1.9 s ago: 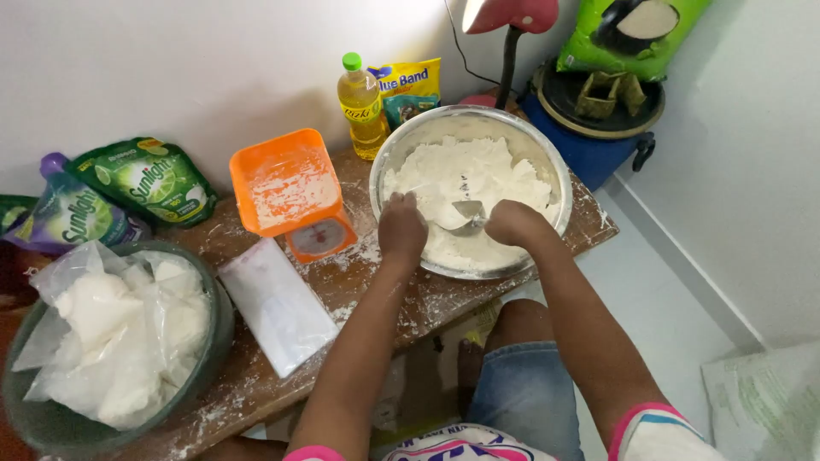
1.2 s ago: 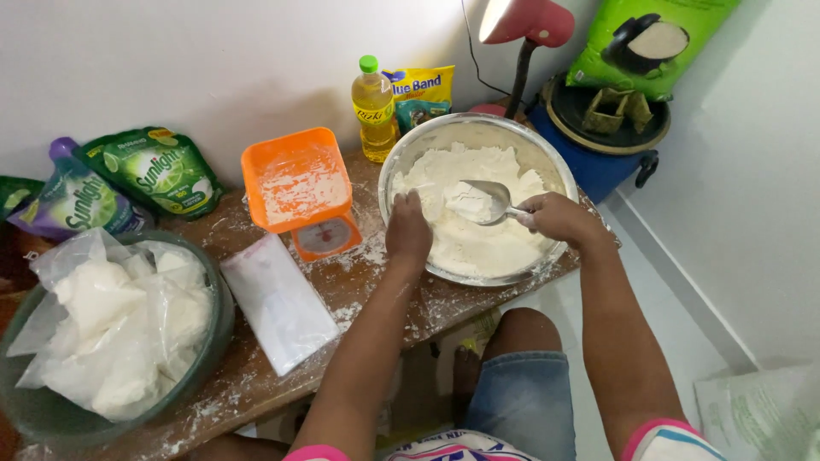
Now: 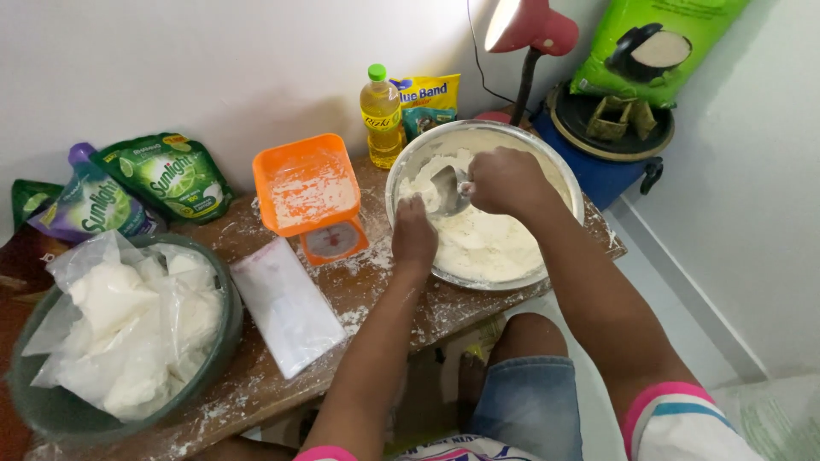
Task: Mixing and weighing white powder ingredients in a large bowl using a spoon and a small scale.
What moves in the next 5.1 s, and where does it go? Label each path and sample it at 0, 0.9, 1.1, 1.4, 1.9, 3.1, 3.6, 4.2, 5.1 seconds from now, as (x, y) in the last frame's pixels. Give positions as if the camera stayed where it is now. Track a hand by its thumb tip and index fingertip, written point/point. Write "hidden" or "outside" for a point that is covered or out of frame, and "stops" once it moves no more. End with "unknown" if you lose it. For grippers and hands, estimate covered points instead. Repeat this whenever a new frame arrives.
metal scoop: (451, 192) (481, 223) hidden hidden hidden hidden hidden hidden (492, 219)
small clear plastic bag of white powder: (434, 213) (442, 222) (442, 214) (438, 213) (449, 212) (448, 210) (445, 210) (448, 215) (449, 180)
left hand: (421, 224)/(420, 203) (422, 223)/(428, 215) (420, 220)/(424, 211) (413, 213)/(417, 200) (428, 209)/(427, 213) (418, 202)/(425, 191) (416, 206)/(416, 196) (436, 197)/(425, 200) (424, 166)/(422, 164)
right hand: (474, 190)/(474, 188) (502, 239)/(503, 232) (465, 206)/(460, 188) (456, 201)/(450, 200) (463, 185)/(465, 196) (472, 202)/(475, 191) (475, 194)/(474, 188) (471, 202)/(471, 190) (475, 166)/(476, 156)

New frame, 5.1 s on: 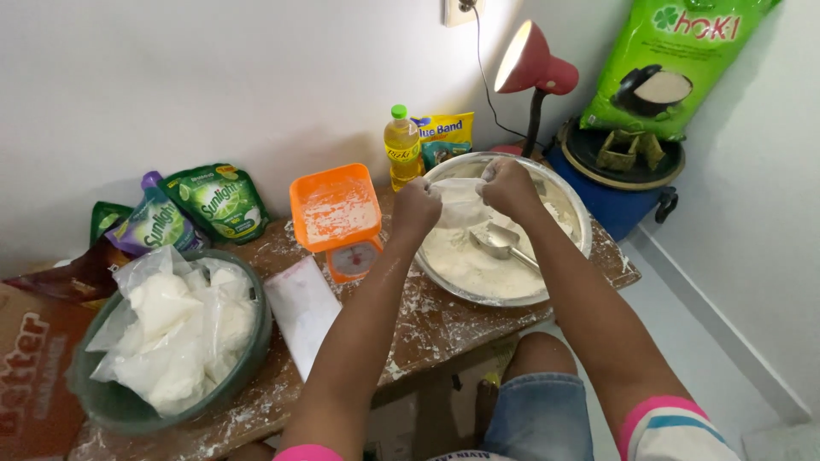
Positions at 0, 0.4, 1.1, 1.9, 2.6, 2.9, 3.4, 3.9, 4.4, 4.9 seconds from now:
small clear plastic bag of white powder: (459, 204) (450, 182) (324, 176) (332, 195) stops
left hand: (436, 191)/(434, 190) (423, 164)/(421, 163) (290, 161)/(293, 161) (302, 194)/(311, 196) (302, 201)/(307, 199) (301, 201)/(307, 201) (304, 202)/(307, 200) stops
right hand: (482, 191)/(483, 183) (470, 164)/(471, 149) (345, 149)/(348, 146) (345, 176)/(350, 170) (348, 186)/(353, 177) (346, 184)/(354, 179) (348, 183)/(355, 174) (349, 185)/(355, 178) stops

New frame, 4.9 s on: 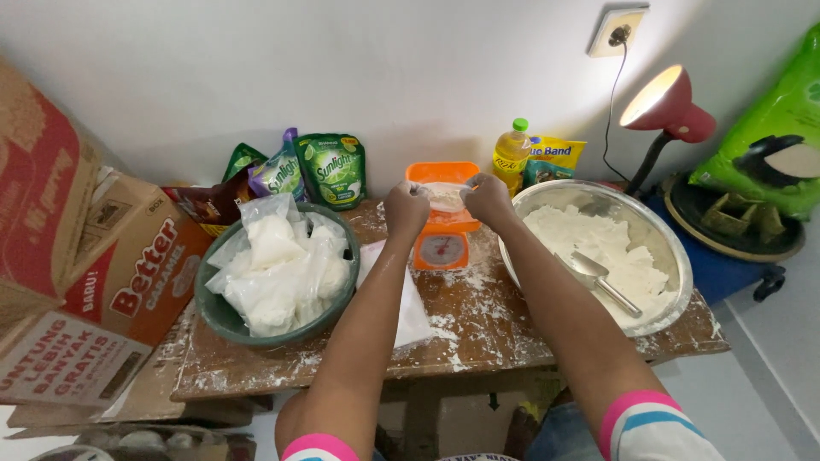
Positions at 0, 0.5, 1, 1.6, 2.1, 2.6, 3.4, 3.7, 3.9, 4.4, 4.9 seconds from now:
small clear plastic bag of white powder: (443, 197) (442, 197) (443, 196) (442, 197) (444, 191) (469, 161) (556, 207) (555, 239) (556, 250) (563, 257) (569, 255)
left hand: (425, 193)/(424, 193) (423, 192)/(424, 191) (422, 192)/(423, 191) (424, 191)/(421, 191) (425, 184)/(424, 183) (442, 138)/(436, 149) (548, 198)/(536, 210) (548, 230)/(538, 237) (548, 241)/(539, 241) (552, 251)/(546, 252) (547, 247)/(543, 249)
right hand: (464, 190)/(465, 188) (465, 191)/(466, 188) (463, 190)/(466, 188) (463, 190)/(466, 189) (466, 185)/(467, 179) (495, 141)/(492, 139) (573, 184)/(570, 178) (573, 227)/(569, 221) (573, 241)/(569, 235) (578, 254)/(583, 235) (588, 256)/(588, 250)

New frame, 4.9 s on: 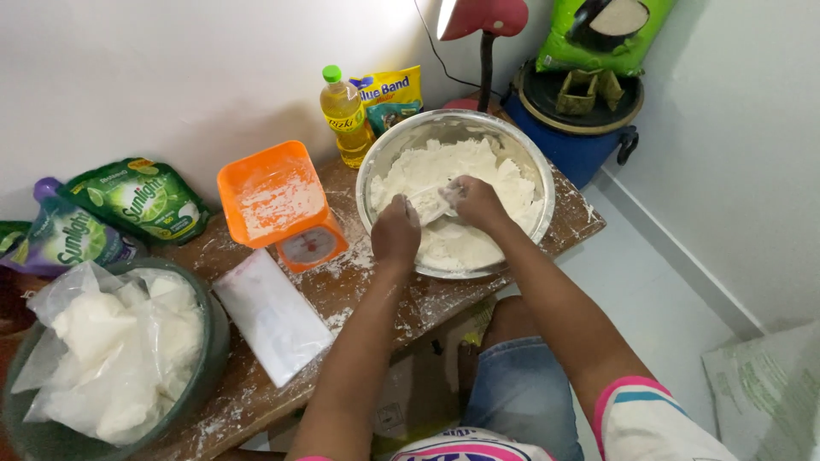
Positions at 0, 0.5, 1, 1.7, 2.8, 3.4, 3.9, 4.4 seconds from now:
metal scoop: hidden (465, 206) (483, 194) (437, 166) (434, 199) (398, 206) (393, 199) (406, 182)
small clear plastic bag of white powder: (432, 205) (433, 209) (431, 212) (422, 208) (419, 212) (411, 215) (403, 207) (411, 211)
left hand: (407, 205)/(406, 207) (409, 212)/(407, 204) (411, 219)/(404, 193) (406, 217)/(405, 195) (403, 218)/(404, 194) (401, 213)/(405, 211) (390, 210)/(392, 194) (388, 211)/(390, 195)
right hand: (447, 201)/(448, 191) (481, 226)/(483, 222) (497, 221)/(501, 221) (459, 195)/(461, 185) (472, 196)/(471, 191) (427, 182)/(430, 192) (432, 177)/(433, 183) (454, 178)/(452, 173)

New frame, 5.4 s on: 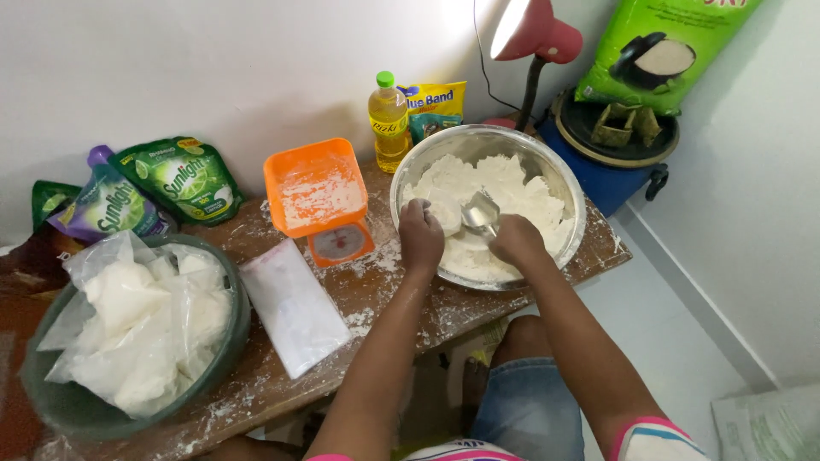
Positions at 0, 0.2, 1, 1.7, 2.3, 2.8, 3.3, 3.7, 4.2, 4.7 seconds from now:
small clear plastic bag of white powder: (443, 216) (446, 220) (445, 218) (451, 207) (444, 157) (406, 116) (302, 140) (306, 153) (316, 164) (320, 186)
left hand: (425, 216)/(429, 207) (425, 215)/(429, 207) (426, 213)/(420, 203) (424, 194)/(424, 197) (419, 136)/(414, 134) (373, 92)/(371, 91) (262, 123)/(264, 126) (268, 143)/(273, 142) (289, 161)/(286, 161) (295, 184)/(290, 189)
right hand: (493, 242)/(496, 230) (460, 209)/(465, 201) (466, 207)/(464, 200) (478, 191)/(476, 190) (477, 134)/(471, 131) (442, 78)/(438, 79) (334, 106)/(330, 108) (333, 124)/(330, 127) (335, 148)/(342, 147) (337, 180)/(349, 172)

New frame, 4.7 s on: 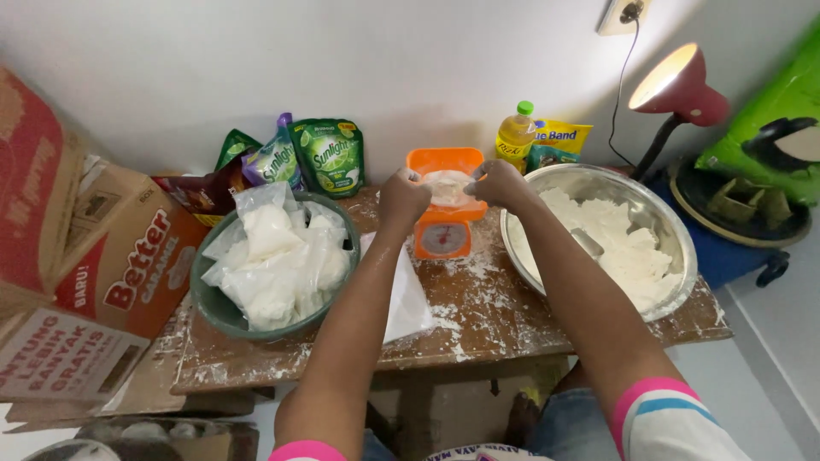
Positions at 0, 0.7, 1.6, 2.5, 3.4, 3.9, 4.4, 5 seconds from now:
small clear plastic bag of white powder: (448, 188) (449, 192) (449, 192) (449, 192) (448, 174) (461, 155) (566, 147) (600, 200)
left hand: (432, 180)/(422, 184) (411, 201)/(414, 195) (418, 197)/(417, 192) (421, 199)/(420, 194) (423, 165)/(422, 170) (446, 133)/(436, 136) (551, 127)/(539, 122) (584, 196)/(579, 190)
right hand: (464, 187)/(474, 183) (482, 197)/(489, 182) (482, 199)/(486, 186) (477, 200)/(481, 184) (466, 161)/(468, 157) (491, 141)/(483, 140) (591, 132)/(585, 139) (615, 179)/(612, 186)

